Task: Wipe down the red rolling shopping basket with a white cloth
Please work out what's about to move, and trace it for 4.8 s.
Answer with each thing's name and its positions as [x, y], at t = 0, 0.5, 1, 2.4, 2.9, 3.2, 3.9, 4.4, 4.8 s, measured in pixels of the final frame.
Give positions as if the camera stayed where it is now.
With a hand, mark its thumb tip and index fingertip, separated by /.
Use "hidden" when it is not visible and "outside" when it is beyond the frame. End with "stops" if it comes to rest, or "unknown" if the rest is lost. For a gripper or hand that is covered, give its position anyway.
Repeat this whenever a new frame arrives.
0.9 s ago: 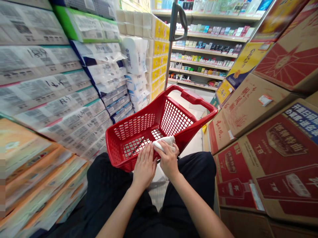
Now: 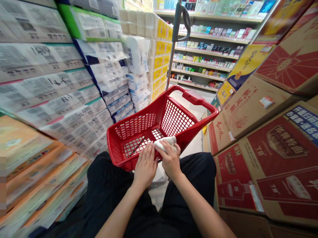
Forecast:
white cloth: [165, 143] [190, 131] [171, 139] [175, 140] [193, 129] [179, 136] [194, 128] [169, 140] [193, 129]
right hand: [162, 152]/[154, 146] [186, 141]/[178, 132] [172, 147]/[163, 141] [169, 147]/[162, 139] [190, 136]/[181, 130] [176, 144]/[167, 137] [192, 137]/[183, 129] [169, 148]/[160, 143] [190, 139]/[181, 130]

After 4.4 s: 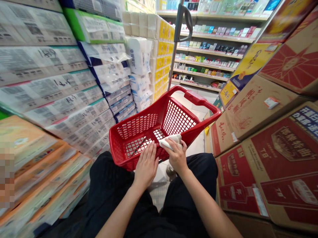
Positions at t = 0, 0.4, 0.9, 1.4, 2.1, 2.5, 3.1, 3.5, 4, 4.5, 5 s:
white cloth: [170, 140] [195, 130] [177, 137] [176, 138] [195, 129] [168, 141] [178, 138] [180, 136] [174, 140] [196, 129] [191, 132]
right hand: [170, 149]/[162, 144] [192, 139]/[183, 131] [176, 145]/[169, 140] [174, 148]/[165, 140] [192, 140]/[183, 131] [167, 149]/[158, 144] [175, 148]/[166, 139] [180, 143]/[172, 138] [171, 149]/[163, 141] [193, 138]/[184, 132] [188, 141]/[180, 134]

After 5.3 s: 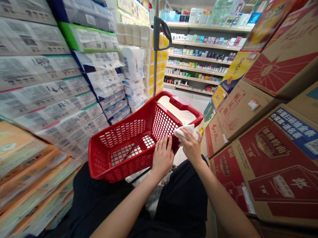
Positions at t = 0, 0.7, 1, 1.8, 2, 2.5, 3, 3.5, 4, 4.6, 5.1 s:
white cloth: [185, 132] [194, 127] [203, 121] [201, 122] [187, 131] [202, 120] [188, 131] [201, 120] [187, 131] [198, 123] [190, 129]
left hand: [171, 150]/[171, 136] [176, 149]/[178, 135] [176, 149]/[178, 135] [180, 149]/[178, 135] stops
right hand: [186, 139]/[177, 132] [195, 135]/[185, 129] [201, 130]/[193, 120] [200, 131]/[192, 121] [187, 141]/[178, 131] [203, 128]/[195, 119] [188, 141]/[180, 132] [201, 128]/[193, 119] [185, 142]/[176, 133] [198, 132]/[190, 122] [191, 137]/[182, 130]

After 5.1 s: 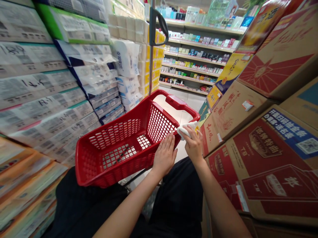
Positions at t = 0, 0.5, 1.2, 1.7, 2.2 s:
white cloth: [187, 130] [195, 124] [200, 120] [184, 132] [198, 120]
right hand: [188, 137]/[179, 130] [193, 134]/[185, 124] [200, 128]/[192, 119] [182, 143]/[173, 135] [198, 129]/[191, 119]

